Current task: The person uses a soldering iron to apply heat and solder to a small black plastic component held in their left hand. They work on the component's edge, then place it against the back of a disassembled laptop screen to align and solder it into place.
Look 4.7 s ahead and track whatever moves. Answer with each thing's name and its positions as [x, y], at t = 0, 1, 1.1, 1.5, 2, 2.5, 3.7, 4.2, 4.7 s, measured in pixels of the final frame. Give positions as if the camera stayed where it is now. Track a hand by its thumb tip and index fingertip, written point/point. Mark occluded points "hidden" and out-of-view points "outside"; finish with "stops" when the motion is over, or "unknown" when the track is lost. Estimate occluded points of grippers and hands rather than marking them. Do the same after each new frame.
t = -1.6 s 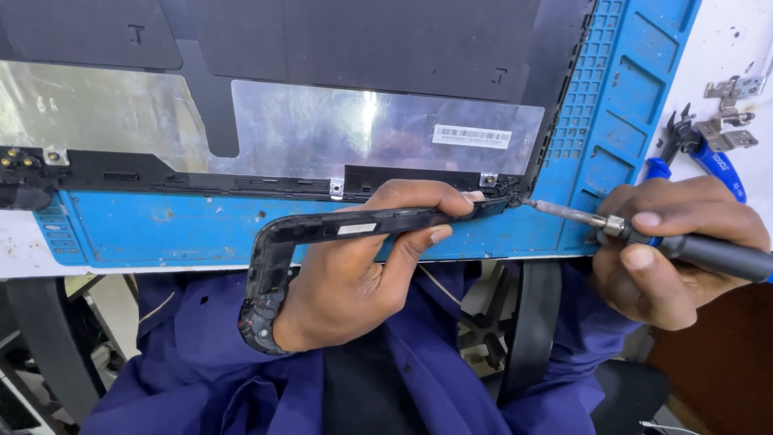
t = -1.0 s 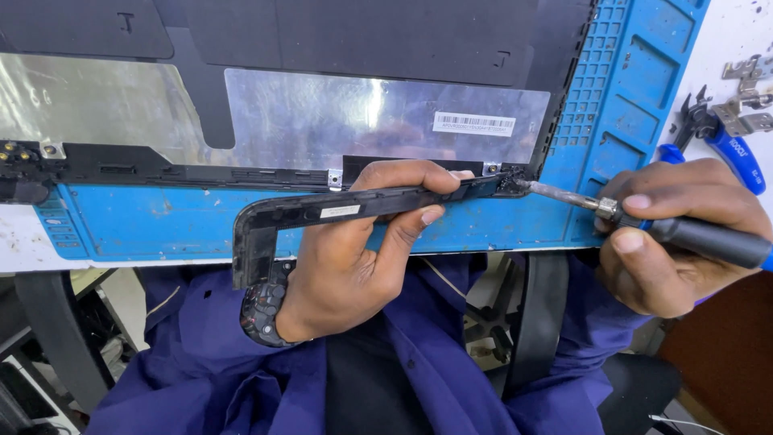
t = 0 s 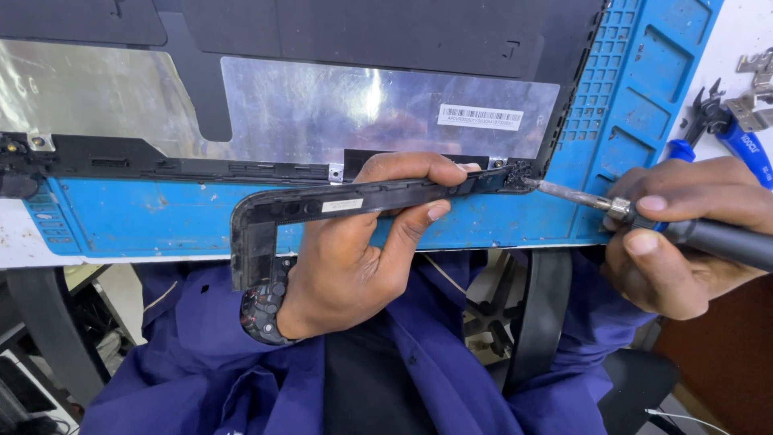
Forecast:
soldering iron: [662, 225] [654, 226] [654, 226] [655, 219] [669, 209] [656, 215] stops
right hand: [633, 220]/[649, 208] [625, 220]/[635, 210] [621, 220]/[635, 207] [626, 215]/[642, 197] [645, 205]/[663, 189] [625, 209]/[650, 196] [629, 206]/[648, 194] stops

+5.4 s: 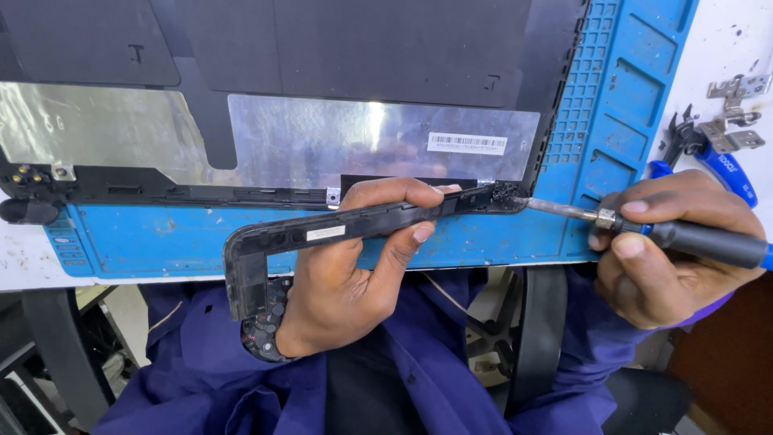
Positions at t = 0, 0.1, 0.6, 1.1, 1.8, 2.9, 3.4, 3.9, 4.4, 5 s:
L-shaped black plastic strip: [335, 226] [334, 226] [334, 227] [335, 229] [338, 232] [342, 233] [339, 234] [349, 250] stops
left hand: [422, 227]/[429, 198] [421, 224]/[431, 198] [425, 225]/[429, 199] [424, 225]/[431, 199] [428, 228]/[437, 201] [427, 230]/[437, 200] [427, 230]/[436, 201] [429, 236]/[446, 215] stops
right hand: [618, 224]/[635, 208] [613, 225]/[630, 207] [615, 230]/[633, 210] [615, 234]/[634, 214] [608, 227]/[627, 208] [621, 226]/[638, 210] [608, 228]/[628, 210] [608, 227]/[624, 212] [610, 232]/[627, 216] [608, 231]/[624, 219]

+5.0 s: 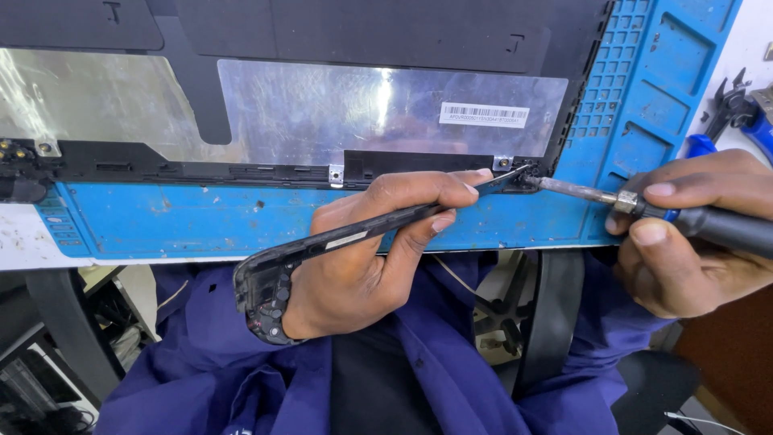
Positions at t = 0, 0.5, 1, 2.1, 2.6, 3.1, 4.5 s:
soldering iron: [672, 215] [676, 216] [671, 213] [661, 228] [660, 231] [669, 222] [679, 218]
L-shaped black plastic strip: [355, 232] [358, 230] [353, 227] [355, 227] [354, 229] [364, 281] [371, 157]
left hand: [442, 217]/[464, 194] [444, 216]/[467, 193] [442, 215]/[460, 190] [440, 210]/[465, 192] [437, 206]/[464, 191] [426, 224]/[461, 223] [338, 174]/[394, 155]
right hand: [641, 210]/[662, 196] [651, 212]/[665, 195] [642, 208]/[661, 191] [633, 225]/[652, 207] [630, 226]/[650, 211] [641, 219]/[660, 203] [651, 217]/[673, 200]

